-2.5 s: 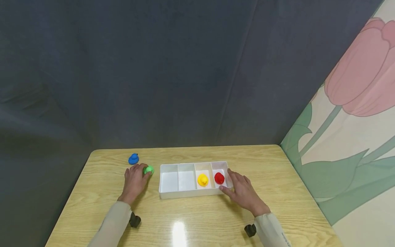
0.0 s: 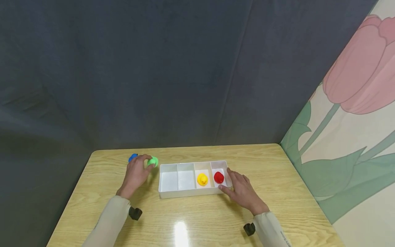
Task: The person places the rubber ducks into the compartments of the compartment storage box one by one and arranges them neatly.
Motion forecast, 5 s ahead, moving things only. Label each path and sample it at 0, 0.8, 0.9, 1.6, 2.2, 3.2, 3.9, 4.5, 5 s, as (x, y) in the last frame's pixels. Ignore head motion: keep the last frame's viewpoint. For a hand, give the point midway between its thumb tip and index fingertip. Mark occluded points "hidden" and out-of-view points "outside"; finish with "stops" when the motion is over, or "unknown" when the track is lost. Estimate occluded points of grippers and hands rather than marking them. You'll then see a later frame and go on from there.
green rubber duck: (153, 162) (155, 162) (155, 162) (162, 162) (168, 163) (175, 164) (179, 167) (182, 170) (185, 172)
left hand: (157, 161) (159, 162) (159, 162) (166, 162) (173, 164) (181, 165) (185, 168) (188, 171) (190, 173)

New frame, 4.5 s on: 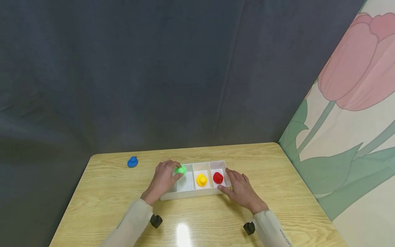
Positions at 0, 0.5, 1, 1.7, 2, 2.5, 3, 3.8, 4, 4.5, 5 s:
green rubber duck: (181, 171) (183, 173) (184, 175) (182, 176) (185, 177) (184, 176) (185, 176) (185, 182) stops
left hand: (187, 172) (189, 174) (190, 176) (191, 175) (188, 175) (190, 175) (191, 176) (190, 182) (190, 180) (185, 171) (178, 167)

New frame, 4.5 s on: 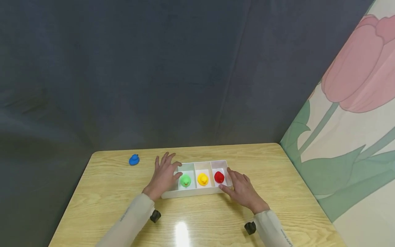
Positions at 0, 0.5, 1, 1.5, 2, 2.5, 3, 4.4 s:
left hand: (186, 170) (179, 165) (172, 161) (162, 159) (150, 159) (143, 158) (141, 157) (139, 158)

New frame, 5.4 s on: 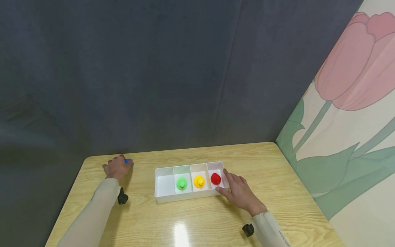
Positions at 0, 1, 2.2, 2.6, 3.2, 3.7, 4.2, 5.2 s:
blue rubber duck: (128, 163) (126, 163) (134, 158) (138, 157) (145, 156) (149, 160) (154, 165) (161, 174)
left hand: (132, 162) (130, 162) (139, 157) (145, 156) (152, 155) (156, 158) (161, 163) (169, 174)

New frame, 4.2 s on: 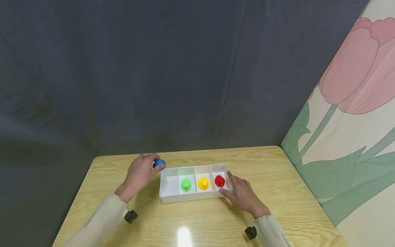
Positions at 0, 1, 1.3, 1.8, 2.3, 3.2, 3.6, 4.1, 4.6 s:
blue rubber duck: (160, 165) (166, 174) (166, 176) (167, 177) (169, 179) (170, 182) (171, 184) stops
left hand: (166, 164) (173, 174) (174, 175) (175, 177) (176, 179) (176, 183) stops

